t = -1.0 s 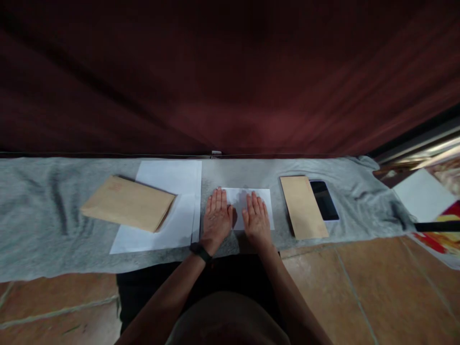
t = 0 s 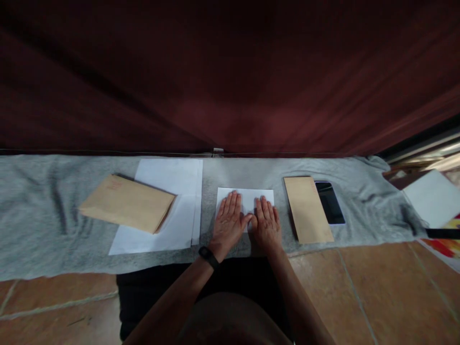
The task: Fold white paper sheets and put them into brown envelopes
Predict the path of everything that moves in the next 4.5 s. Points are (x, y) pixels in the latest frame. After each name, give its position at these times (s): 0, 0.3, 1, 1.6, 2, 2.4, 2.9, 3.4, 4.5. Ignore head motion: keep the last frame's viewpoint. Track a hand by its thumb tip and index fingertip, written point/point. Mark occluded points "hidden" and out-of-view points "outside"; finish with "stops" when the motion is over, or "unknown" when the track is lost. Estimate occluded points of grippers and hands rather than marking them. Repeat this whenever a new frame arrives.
left hand: (249, 216)/(240, 196) (239, 215)/(230, 197) (236, 216)/(228, 198) (237, 217)/(227, 199) (227, 227)/(220, 208) (252, 224)/(250, 205) (252, 207)/(249, 190) (250, 233)/(255, 217) (239, 250)/(237, 225)
right hand: (253, 217)/(257, 200) (259, 217)/(269, 201) (243, 206)/(246, 191) (252, 217)/(256, 200) (256, 222)/(262, 205) (256, 222)/(261, 204) (257, 221)/(261, 204) (257, 221)/(261, 205) (256, 226)/(263, 208)

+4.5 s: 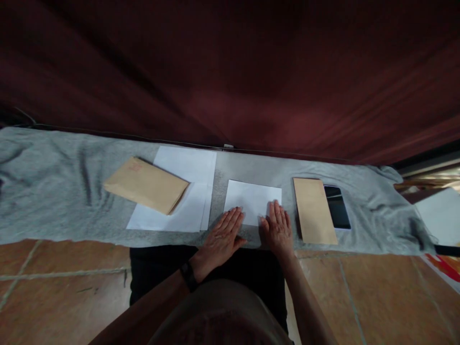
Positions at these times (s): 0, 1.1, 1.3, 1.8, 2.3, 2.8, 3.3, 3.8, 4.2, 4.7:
folded white paper sheet: (254, 203) (271, 185) (251, 198) (248, 215) (248, 215) (248, 215) (248, 215) (248, 214) (247, 214) (248, 209)
left hand: (245, 240)/(244, 216) (229, 232)/(226, 211) (223, 231)/(223, 212) (253, 232)/(261, 218) (254, 209)/(257, 194) (246, 215)/(249, 201) (246, 251)/(252, 227) (232, 239)/(239, 236) (231, 239)/(236, 235) (230, 216)/(230, 219)
right hand: (263, 220)/(271, 204) (302, 205)/(297, 198) (269, 227)/(258, 219) (259, 247)/(248, 232) (256, 248)/(248, 231) (257, 248)/(248, 233) (259, 248)/(249, 234) (265, 244)/(255, 234) (267, 242)/(260, 236) (265, 219)/(264, 223)

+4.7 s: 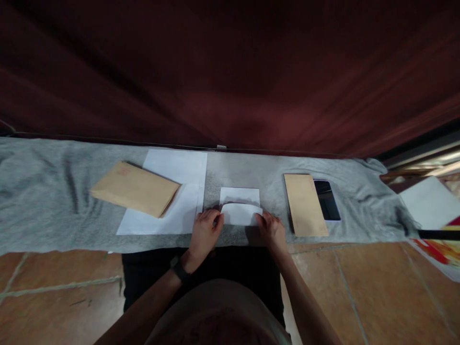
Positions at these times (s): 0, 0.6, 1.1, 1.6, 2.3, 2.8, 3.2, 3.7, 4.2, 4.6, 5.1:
left hand: (222, 215)/(223, 219) (221, 207)/(221, 210) (222, 199)/(220, 201) (222, 197)/(219, 200) (228, 198)/(226, 194) (248, 209)/(242, 191) (240, 208)/(233, 191) (234, 210)/(235, 193) (231, 212)/(225, 195) (241, 215)/(239, 197) (238, 209)/(233, 192)
right hand: (257, 216)/(257, 220) (255, 208)/(259, 210) (256, 200)/(261, 203) (257, 198)/(261, 194) (246, 208)/(249, 193) (249, 209)/(250, 194) (255, 206)/(258, 193) (233, 212)/(236, 195) (247, 206)/(253, 191) stops

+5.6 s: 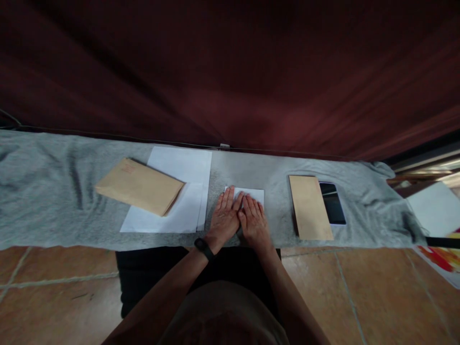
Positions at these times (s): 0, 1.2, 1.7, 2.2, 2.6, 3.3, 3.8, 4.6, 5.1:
folded white paper sheet: (244, 202) (245, 203) (244, 202) (244, 202) (244, 202) (245, 203) (245, 203) (246, 203) (256, 201)
left hand: (240, 211)/(242, 194) (249, 233)/(248, 212) (246, 232)/(248, 213) (254, 214)/(260, 202) (261, 208)/(265, 195) (253, 212)/(254, 196) (241, 210)/(238, 193) (237, 211)/(230, 195) (242, 211)/(237, 199)
right hand: (242, 214)/(245, 198) (256, 211)/(261, 196) (251, 229)/(254, 210) (252, 233)/(252, 215) (254, 234)/(254, 218) (261, 231)/(264, 214) (252, 230)/(257, 213) (252, 223)/(255, 208) (260, 214)/(253, 216)

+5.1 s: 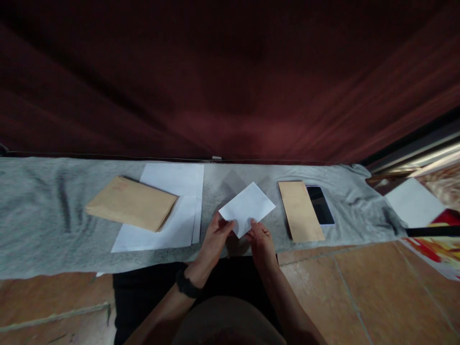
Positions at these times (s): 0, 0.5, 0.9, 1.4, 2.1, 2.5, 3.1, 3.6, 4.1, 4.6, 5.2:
folded white paper sheet: (247, 209) (239, 220) stops
left hand: (235, 220)/(229, 208) (221, 220)/(223, 199) (223, 220)/(223, 202) (251, 232)/(243, 210) (238, 229)/(231, 210) (236, 230)/(236, 212) (236, 231)/(234, 213) (226, 234)/(225, 215) (241, 243)/(247, 226) (245, 245)/(249, 227) (247, 242)/(250, 223)
right hand: (252, 221)/(246, 223) (250, 232)/(244, 227) (239, 229)/(240, 212) (244, 231)/(240, 214) (248, 228)/(252, 210) (235, 235)/(239, 216) (242, 233)/(246, 215) (248, 232)/(253, 215) (250, 232)/(254, 215) (258, 214)/(260, 210) (256, 212)/(258, 205)

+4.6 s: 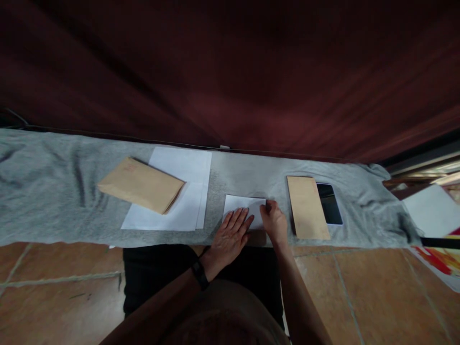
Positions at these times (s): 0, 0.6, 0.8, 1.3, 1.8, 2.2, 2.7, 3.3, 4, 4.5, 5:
left hand: (248, 235)/(254, 218) (250, 233)/(254, 215) (248, 234)/(251, 217) (249, 233)/(250, 216) (249, 233)/(250, 216) (249, 232)/(250, 214) (248, 231)/(249, 213) (245, 214)/(244, 197) (236, 219)/(234, 201) (232, 225)/(235, 211) (226, 221)/(236, 216)
right hand: (264, 206)/(266, 203) (262, 205)/(264, 198) (252, 213)/(251, 201) (250, 213)/(249, 201) (250, 213)/(249, 201) (249, 212)/(249, 200) (248, 213)/(249, 200) (255, 214)/(261, 199) (255, 218)/(260, 202) (258, 220)/(264, 204) (257, 226)/(256, 211)

